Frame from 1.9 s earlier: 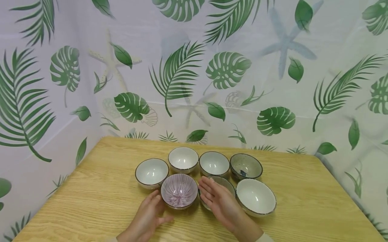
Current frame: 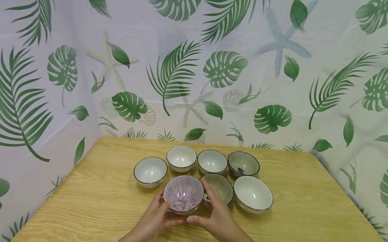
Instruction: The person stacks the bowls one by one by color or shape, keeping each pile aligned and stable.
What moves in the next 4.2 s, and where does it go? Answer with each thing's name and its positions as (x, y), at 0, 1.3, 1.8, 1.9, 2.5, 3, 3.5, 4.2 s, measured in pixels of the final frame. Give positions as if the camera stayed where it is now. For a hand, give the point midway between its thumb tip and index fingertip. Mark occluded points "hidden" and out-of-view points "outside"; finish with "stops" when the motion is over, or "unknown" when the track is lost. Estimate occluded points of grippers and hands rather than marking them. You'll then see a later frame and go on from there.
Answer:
purple striped bowl: (184, 194) (201, 220) (204, 226) stops
left hand: (178, 189) (194, 212) (195, 220) (196, 221) (198, 220) (197, 218) (198, 215) (197, 189)
right hand: (201, 189) (219, 208) (223, 208) (223, 209) (226, 217) (226, 219) (225, 217) (236, 199)

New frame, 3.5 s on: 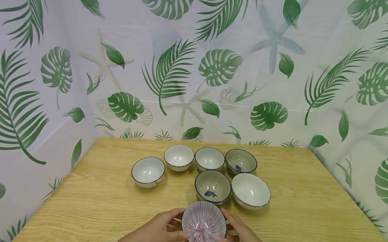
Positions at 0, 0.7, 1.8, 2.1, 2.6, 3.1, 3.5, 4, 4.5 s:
speckled bowl with blue fish: (213, 188) (213, 188) (213, 188) (213, 187) (213, 187) (213, 187) (214, 185) (215, 175) (215, 173)
left hand: (196, 213) (194, 187) (206, 169) (207, 171) (207, 173) (207, 173) (209, 170) (208, 163) (204, 160)
right hand: (223, 214) (233, 197) (248, 187) (248, 187) (247, 188) (244, 187) (243, 185) (239, 183) (231, 181)

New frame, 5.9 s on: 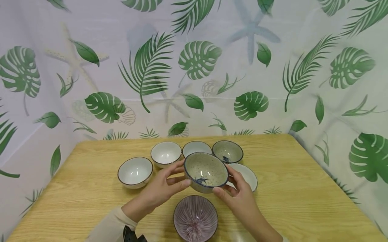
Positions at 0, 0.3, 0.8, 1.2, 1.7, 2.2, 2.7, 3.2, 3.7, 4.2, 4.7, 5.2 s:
speckled bowl with blue fish: (206, 172) (205, 176) (204, 182) (203, 188) (201, 200) (197, 206) (196, 211) (195, 213) stops
left hand: (195, 165) (195, 172) (195, 173) (195, 178) (194, 189) (192, 196) (190, 200) (190, 202) stops
right hand: (222, 171) (223, 173) (222, 178) (221, 181) (219, 192) (214, 196) (211, 200) (211, 203) stops

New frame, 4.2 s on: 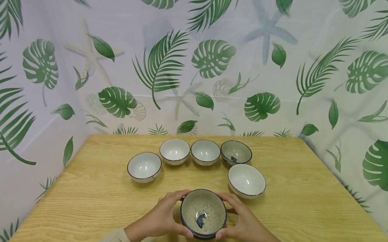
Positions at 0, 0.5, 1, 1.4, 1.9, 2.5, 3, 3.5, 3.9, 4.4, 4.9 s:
left hand: (200, 203) (199, 203) (198, 202) (198, 188) (197, 166) (203, 143) (207, 148) (208, 149) (209, 151) (210, 153) (210, 155)
right hand: (219, 204) (220, 204) (221, 203) (228, 191) (242, 174) (256, 150) (263, 144) (258, 150) (251, 154) (250, 156) (250, 157)

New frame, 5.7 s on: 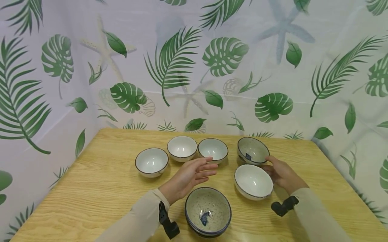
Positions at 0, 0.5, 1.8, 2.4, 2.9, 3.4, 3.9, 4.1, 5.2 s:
speckled bowl with blue fish: (253, 151) (259, 146) (236, 157) (228, 166) (222, 167) (216, 165) (219, 163) (221, 166) (215, 190)
left hand: (214, 156) (214, 155) (214, 153) (216, 156) (212, 156) (207, 154) (208, 155) (211, 158) (209, 180)
right hand: (263, 155) (268, 150) (252, 158) (247, 164) (241, 164) (243, 164) (236, 169) (237, 168) (235, 185)

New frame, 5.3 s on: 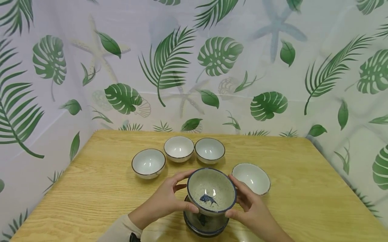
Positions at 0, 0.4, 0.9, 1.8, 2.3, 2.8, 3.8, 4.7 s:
speckled bowl with blue fish: (212, 191) (208, 198) (208, 203) stops
left hand: (205, 182) (202, 189) (202, 192) (201, 196) (200, 195) (201, 194) (199, 169) (231, 150)
right hand: (230, 186) (226, 192) (225, 195) (224, 199) (225, 200) (226, 200) (232, 189) (260, 165)

